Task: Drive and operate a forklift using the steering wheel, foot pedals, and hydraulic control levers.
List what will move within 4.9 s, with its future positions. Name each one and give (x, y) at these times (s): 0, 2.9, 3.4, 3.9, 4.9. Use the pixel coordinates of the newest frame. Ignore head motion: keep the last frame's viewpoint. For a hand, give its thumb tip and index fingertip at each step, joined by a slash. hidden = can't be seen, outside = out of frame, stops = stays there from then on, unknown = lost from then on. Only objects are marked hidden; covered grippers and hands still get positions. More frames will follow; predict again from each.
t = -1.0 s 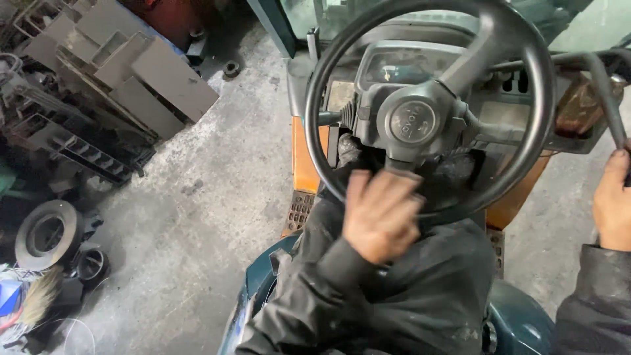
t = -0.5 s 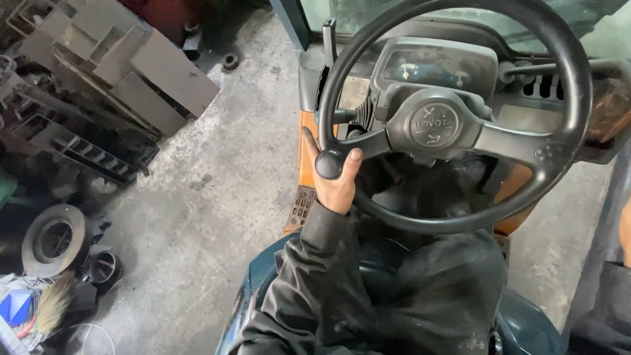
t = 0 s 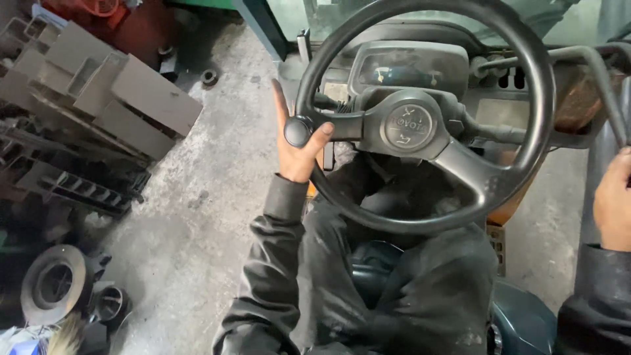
black steering wheel: (418, 118) (449, 110) (431, 123) (435, 118) (444, 107)
bent hydraulic lever with black grip: (605, 91) hidden outside outside outside
left hand: (326, 124)/(269, 86) (345, 142)/(347, 134) (613, 193)/outside unknown

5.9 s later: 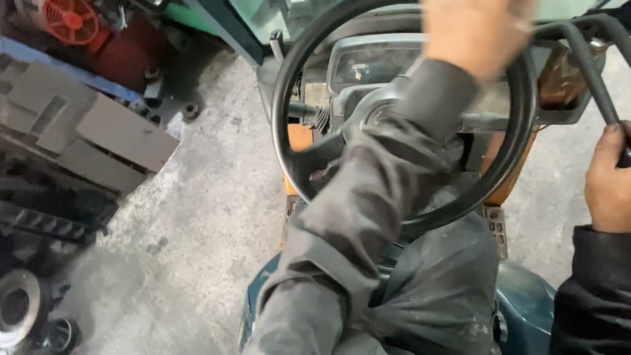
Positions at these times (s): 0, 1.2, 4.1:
black steering wheel: hidden (392, 118) (419, 118)
bent hydraulic lever with black grip: (591, 71) (568, 55) (584, 53)
right hand: (608, 152)/(610, 145) (596, 126)/(598, 120) (615, 102)/(602, 104)

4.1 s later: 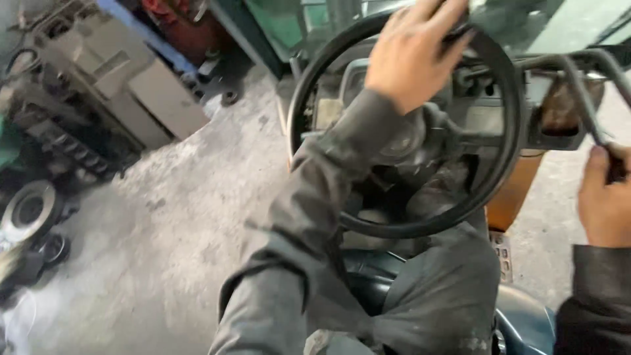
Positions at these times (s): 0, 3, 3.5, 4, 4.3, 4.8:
black steering wheel: (402, 128) (382, 132) (371, 131) (364, 115) (369, 133) (373, 130)
bent hydraulic lever with black grip: (583, 101) hidden hidden (518, 145) (505, 134) (514, 128)
short forward/reverse stalk: (294, 106) (294, 106) (294, 106) (294, 106) (296, 123) (298, 123)
left hand: (468, 29)/outside (390, 147)/(405, 133) (300, 172)/(311, 157) (284, 119)/(278, 96) (270, 120)/(282, 118) (288, 124)/(287, 118)

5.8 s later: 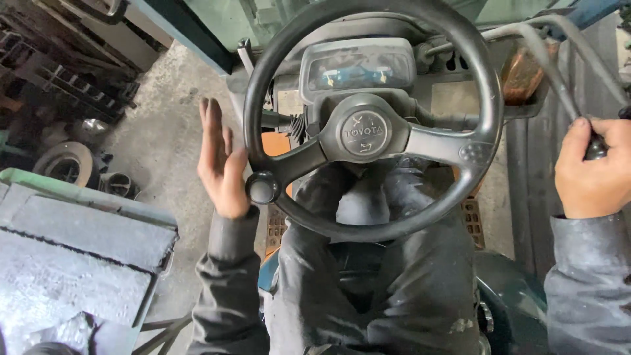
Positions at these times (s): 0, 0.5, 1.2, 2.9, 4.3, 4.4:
black steering wheel: (368, 125) (370, 113) (361, 113) (370, 154) (367, 163) (363, 163)
bent hydraulic lever with black grip: (552, 73) (546, 67) (533, 75) (556, 102) (573, 92) (563, 99)
left hand: (267, 162)/(237, 111) (436, 235)/(453, 225) (495, 171)/(520, 154) (275, 167)/(276, 158) (370, 253)/(369, 249) (404, 258)/(406, 253)
right hand: (585, 140)/(585, 139) (578, 132)/(576, 129) (556, 140)/(561, 141) (565, 177)/(567, 170) (573, 172)/(573, 164) (570, 172)/(570, 170)

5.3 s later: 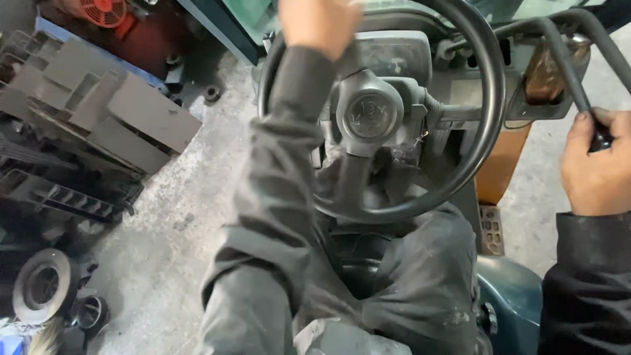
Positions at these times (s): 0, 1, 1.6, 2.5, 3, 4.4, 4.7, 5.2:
black steering wheel: hidden (368, 123) (366, 125) (364, 120) (363, 118) (370, 120) (376, 100) (374, 98)
bent hydraulic lever with black grip: (566, 67) (570, 61) (566, 54) (562, 43) (560, 38) (555, 30) (552, 30) (564, 18)
right hand: (582, 136)/(587, 130) (594, 135)/(596, 130) (594, 127)/(597, 122) (591, 112)/(593, 108) (589, 107)/(592, 103) (580, 90)/(589, 84) (573, 97)/(579, 101) (593, 104)/(598, 80)

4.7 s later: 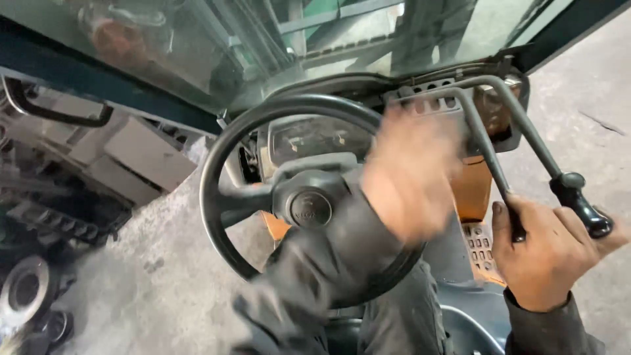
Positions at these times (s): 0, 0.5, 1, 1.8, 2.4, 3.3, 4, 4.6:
black steering wheel: (314, 205) (319, 197) (319, 198) (319, 200) (321, 204) (312, 198) (309, 192) (310, 200)
bent hydraulic lever with black grip: (488, 150) (499, 140) (495, 142) (492, 137) (493, 137) (466, 148) stops
left hand: (428, 183)/(432, 161) (345, 108)/(338, 68) (230, 207)/(232, 191) (237, 264)/(228, 243) (256, 256)/(227, 223) (221, 278)/(236, 272) (145, 305)/(146, 293) (122, 245)/(128, 226)
right hand: (506, 212)/(511, 217) (522, 222)/(525, 202) (517, 215)/(520, 202) (520, 210)/(524, 198) (519, 204)/(523, 191) (213, 294)/(211, 261) (294, 112)/(277, 77) (307, 100)/(292, 72)

